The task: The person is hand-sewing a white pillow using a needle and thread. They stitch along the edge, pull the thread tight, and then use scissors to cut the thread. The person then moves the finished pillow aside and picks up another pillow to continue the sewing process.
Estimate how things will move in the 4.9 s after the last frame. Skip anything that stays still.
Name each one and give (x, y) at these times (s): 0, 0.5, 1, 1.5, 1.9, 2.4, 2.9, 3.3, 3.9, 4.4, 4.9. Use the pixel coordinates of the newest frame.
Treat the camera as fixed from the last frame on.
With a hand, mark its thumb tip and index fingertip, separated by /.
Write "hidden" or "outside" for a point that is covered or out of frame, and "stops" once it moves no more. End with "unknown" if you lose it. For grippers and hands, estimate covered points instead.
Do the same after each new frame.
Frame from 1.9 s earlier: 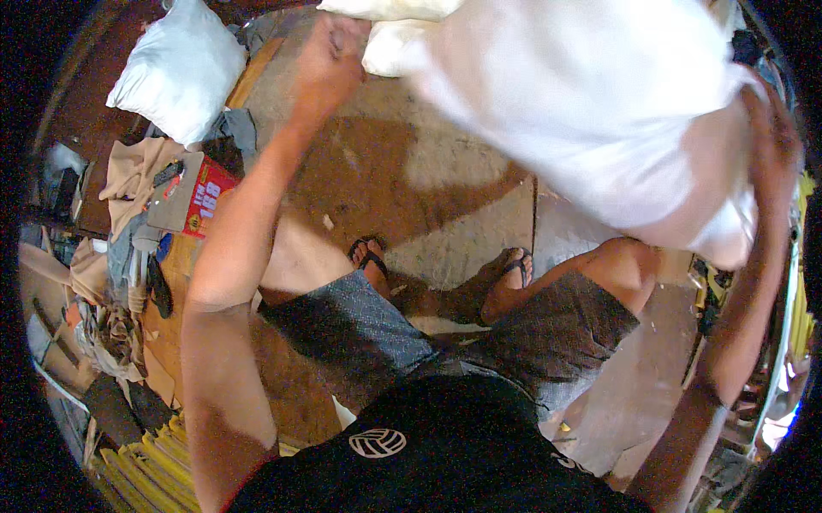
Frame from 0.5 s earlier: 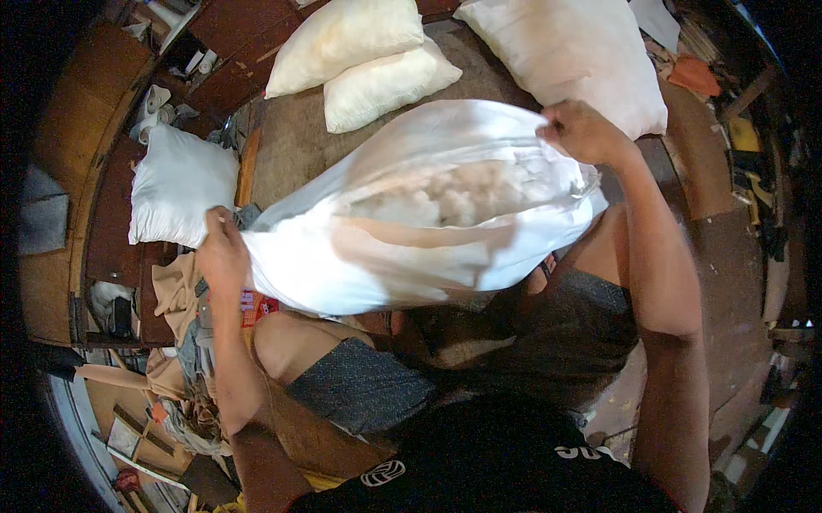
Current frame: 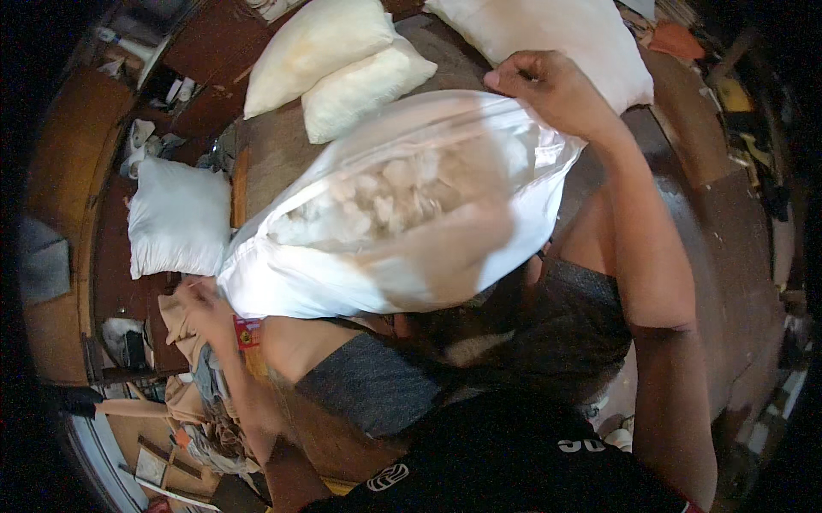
open white pillow with exposed stuffing: (398, 208) (408, 214) (408, 214) (408, 214) (408, 214) (408, 214) (404, 216) (427, 209) (425, 208) (436, 204) (398, 193)
curved needle with thread: hidden (278, 323) (461, 163) (559, 134) (568, 132) (618, 152) (598, 139) (588, 133) (596, 144) hidden hidden
left hand: (196, 283)/(191, 278) (250, 341)/(238, 297) (187, 204)/(195, 195) (229, 201)/(233, 197) (246, 196)/(250, 193) (370, 391)/(382, 373) (272, 228)/(270, 213) (279, 219)/(281, 210) (324, 254)/(318, 228) (336, 226)/(337, 206) (572, 149)/(569, 112)
right hand: (496, 82)/(502, 85) (429, 172)/(366, 177) (490, 173)/(485, 178) (608, 141)/(608, 141) (634, 137)/(635, 134) (703, 98)/(710, 85) (649, 93)/(647, 75) (601, 130)/(596, 120) (595, 147)/(595, 143) (642, 119)/(634, 131) (648, 114)/(638, 126)

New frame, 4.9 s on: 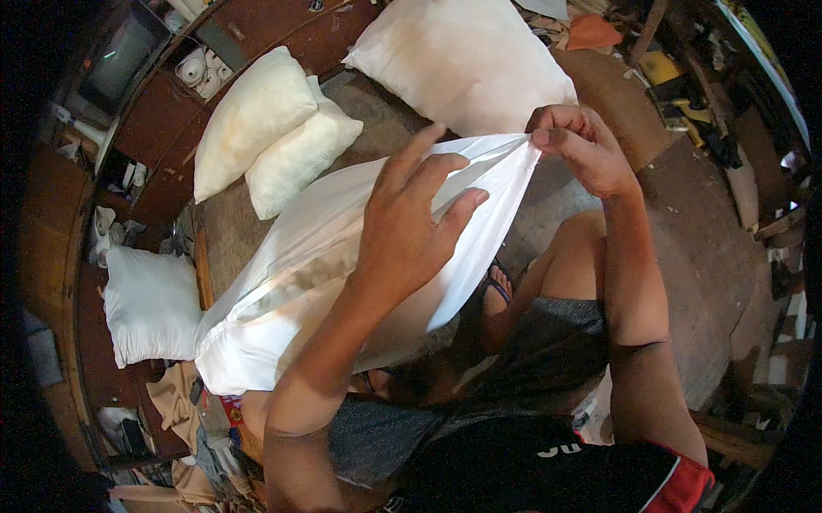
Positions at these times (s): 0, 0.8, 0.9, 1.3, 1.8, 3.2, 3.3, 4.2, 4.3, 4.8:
open white pillow with exposed stuffing: (340, 263) (318, 282) (312, 289) (330, 281) (329, 281) (350, 270) stops
curved needle with thread: hidden (427, 166) (406, 163) (385, 234) (388, 238) (479, 179) (485, 177) (425, 195) (416, 194) (417, 201)
left hand: (469, 197)/(457, 163) (395, 233)/(392, 226) (380, 250)/(379, 240) (373, 278)/(375, 262) (378, 270)/(379, 262) (366, 287)/(367, 268) (372, 288)/(374, 266) (281, 253)/(278, 238) (281, 254)/(279, 240) (267, 251)/(264, 243)
right hand: (541, 136)/(536, 150) (446, 200)/(443, 190) (424, 209)/(423, 192) (409, 249)/(404, 243) (400, 255)/(393, 246) (507, 194)/(492, 194) (515, 189)/(503, 191) (449, 213)/(448, 197) (445, 222)/(442, 208) (441, 232)/(443, 216)

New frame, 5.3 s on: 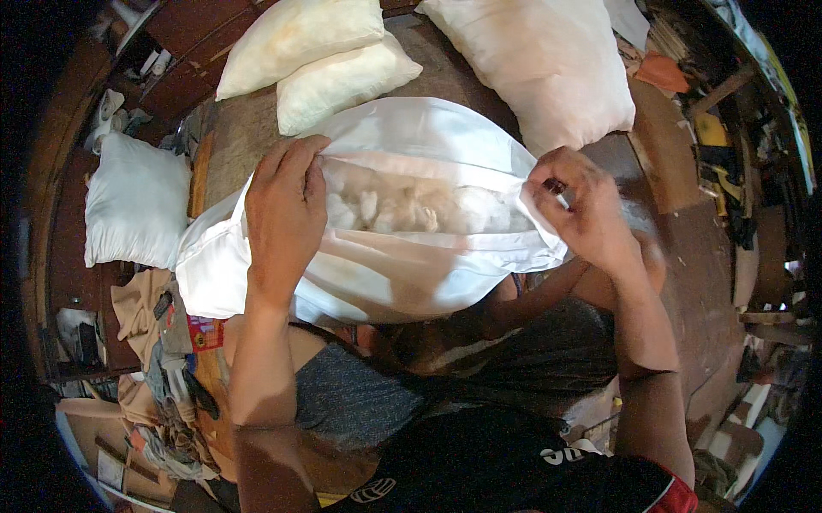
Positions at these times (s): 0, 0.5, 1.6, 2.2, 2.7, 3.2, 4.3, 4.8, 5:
open white pillow with exposed stuffing: (379, 212) (387, 216) (391, 215) (393, 217) (397, 212) (381, 219) (372, 218) (374, 216) (379, 218)
curved needle with thread: (546, 183) (562, 172) (505, 156) (551, 170) (545, 191) (549, 179) (535, 246) (528, 237) (568, 233)
left hand: (314, 162)/(320, 142) (406, 176)/(417, 150) (398, 176)/(398, 160) (392, 147)/(395, 137) (426, 263)/(433, 246) (433, 255)/(448, 240) (438, 234)/(428, 232) (434, 229)/(424, 229) (431, 230)/(421, 228)
right hand: (539, 191)/(542, 184) (560, 179)/(564, 171) (518, 205)/(518, 183) (545, 180)/(547, 170) (545, 204)/(549, 192) (547, 189)/(553, 174) (551, 265)/(548, 246) (538, 262)/(537, 242) (561, 241)/(561, 228)

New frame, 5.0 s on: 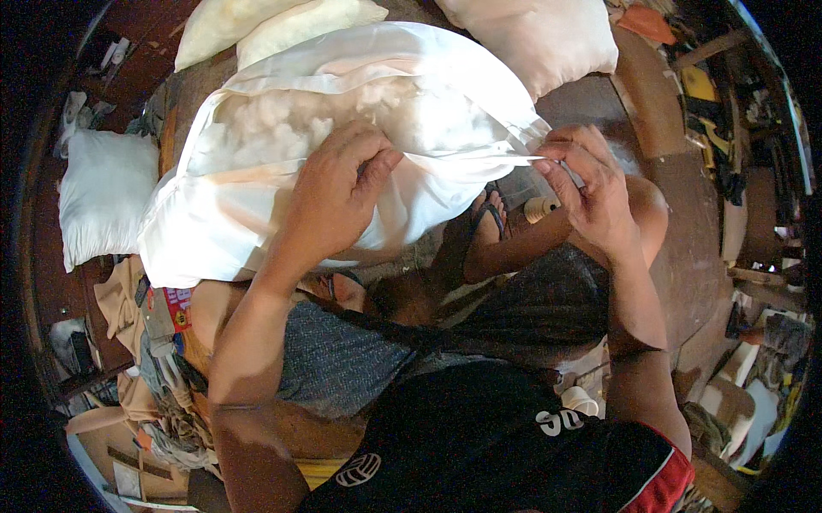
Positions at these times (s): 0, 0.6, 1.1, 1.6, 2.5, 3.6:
open white pillow with exposed stuffing: (334, 151) (348, 146) (358, 150) (369, 149) (375, 154) (376, 154)
curved needle with thread: (552, 159) (564, 89) (566, 69) (568, 91) (601, 106) (604, 116)
left hand: (393, 158)/(383, 159) (397, 185)/(404, 171) (409, 197)/(406, 181) (395, 188)/(404, 164) (543, 173)/(528, 159) (574, 145)/(556, 132)
right hand: (544, 167)/(543, 153) (546, 88)/(549, 82) (559, 107)/(563, 84) (567, 100)/(561, 87) (591, 113)/(586, 91) (589, 119)/(586, 98)

